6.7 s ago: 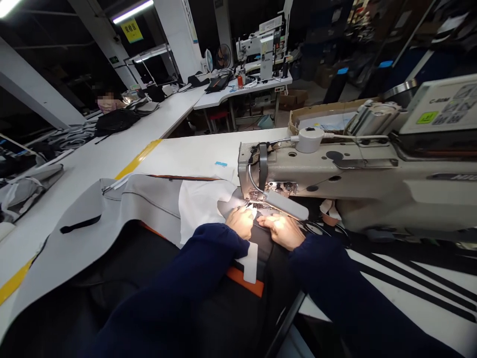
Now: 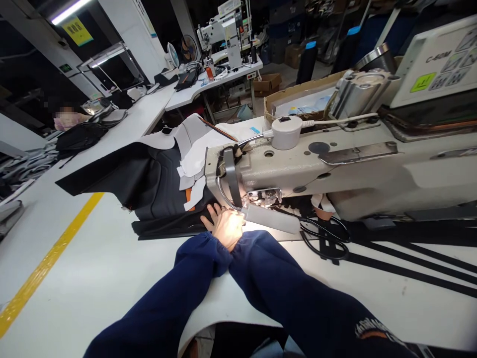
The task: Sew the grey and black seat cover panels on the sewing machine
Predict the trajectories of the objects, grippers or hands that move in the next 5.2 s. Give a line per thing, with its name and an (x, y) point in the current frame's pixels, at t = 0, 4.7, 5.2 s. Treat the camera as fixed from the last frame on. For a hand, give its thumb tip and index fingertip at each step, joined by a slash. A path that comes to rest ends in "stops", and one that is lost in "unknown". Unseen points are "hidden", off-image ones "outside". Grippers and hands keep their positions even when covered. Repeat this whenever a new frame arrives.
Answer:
grey and black seat cover panels: hidden outside (106, 334)

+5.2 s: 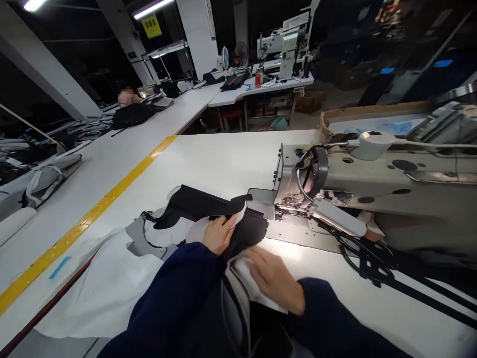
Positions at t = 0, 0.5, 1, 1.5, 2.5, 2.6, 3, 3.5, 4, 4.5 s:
grey and black seat cover panels: (160, 273) (173, 264) (174, 261) (175, 259) (184, 252) (184, 251) (187, 253) (191, 250) (200, 246) (202, 249)
left hand: (232, 229)/(236, 217) (241, 238)/(252, 229) (244, 236)/(254, 227) (247, 234)/(261, 224) (267, 234)/(277, 224) (266, 233)/(277, 226) (269, 232)/(270, 233) (273, 227)/(273, 228) (272, 226)/(272, 228) (278, 228)/(278, 226)
right hand: (249, 267)/(240, 265) (248, 261)/(242, 250) (244, 255)/(245, 258) (249, 254)/(247, 256) (268, 252)/(266, 259) (268, 253)/(268, 262) (273, 250)/(271, 255) (284, 241)/(278, 241) (281, 249)/(279, 258) (289, 244)/(286, 253)

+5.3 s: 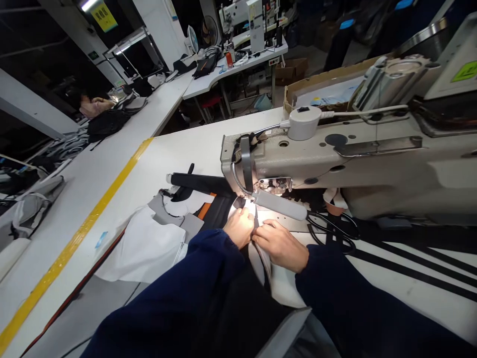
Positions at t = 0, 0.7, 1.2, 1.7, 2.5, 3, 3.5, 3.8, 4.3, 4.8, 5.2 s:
grey and black seat cover panels: (175, 257) (172, 255) (176, 258) (166, 228) (163, 239) (149, 241) (158, 249) (156, 251) (155, 252) (157, 237) (160, 232)
left hand: (249, 226)/(248, 223) (252, 213)/(252, 219) (213, 275)/(226, 260) (230, 225)/(243, 218) (258, 219)/(249, 217) (222, 237)/(224, 239) (247, 265)/(247, 262) (248, 266)/(248, 262) (243, 241)/(245, 228) (231, 214)/(230, 222) (240, 215)/(249, 212)
right hand: (262, 239)/(253, 240) (259, 234)/(253, 230) (262, 230)/(253, 222) (256, 238)/(249, 228) (260, 243)/(253, 230) unknown

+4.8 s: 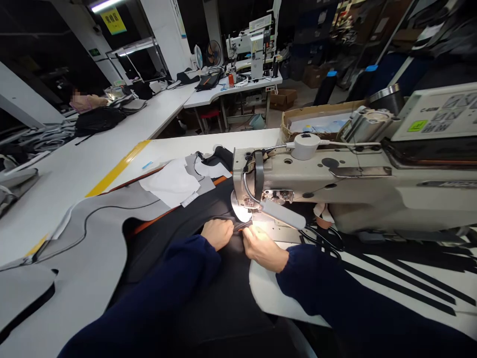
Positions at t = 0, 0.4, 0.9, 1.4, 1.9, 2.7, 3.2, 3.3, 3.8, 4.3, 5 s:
grey and black seat cover panels: (153, 241) (158, 235) (157, 236) (159, 234) (153, 242) (154, 237) (153, 237) (153, 238) (157, 236) (159, 229) (157, 236)
left hand: (230, 222)/(227, 230) (239, 223)/(247, 221) (242, 226)/(246, 226) (250, 219)/(250, 224) (250, 221)/(247, 225) (247, 218)/(248, 222) (247, 217)/(246, 219) (246, 220)/(246, 220) (238, 219)/(245, 215) (236, 220)/(237, 222) (241, 228)/(241, 232)
right hand: (248, 239)/(249, 241) (246, 248)/(244, 235) (252, 249)/(250, 239) (251, 240)/(248, 229) (247, 248)/(244, 231) (245, 245)/(240, 234) (243, 243)/(239, 238) (243, 243)/(240, 238) (250, 242)/(241, 234) (262, 334)/(237, 274) (220, 299)/(214, 289)

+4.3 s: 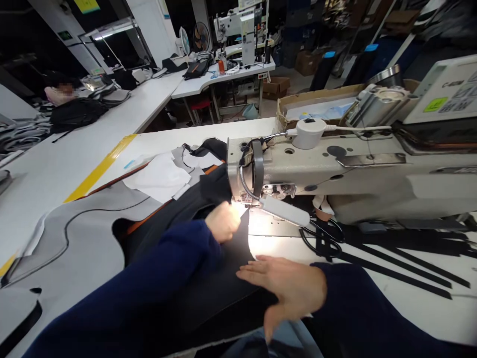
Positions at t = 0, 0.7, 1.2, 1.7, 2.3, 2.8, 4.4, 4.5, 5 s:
grey and black seat cover panels: (148, 234) (147, 241) (146, 241) (147, 241) (147, 239) (149, 241) (146, 233) (145, 230) (152, 220)
left hand: (233, 218)/(234, 219) (238, 226)/(238, 229) (245, 225)/(246, 223) (243, 232)/(242, 230) (229, 225)/(231, 220) (246, 229)/(244, 232) (238, 228)/(242, 225) (236, 226)/(241, 227) (242, 229)/(243, 228)
right hand: (266, 339)/(237, 276) (219, 302)/(213, 292) unknown

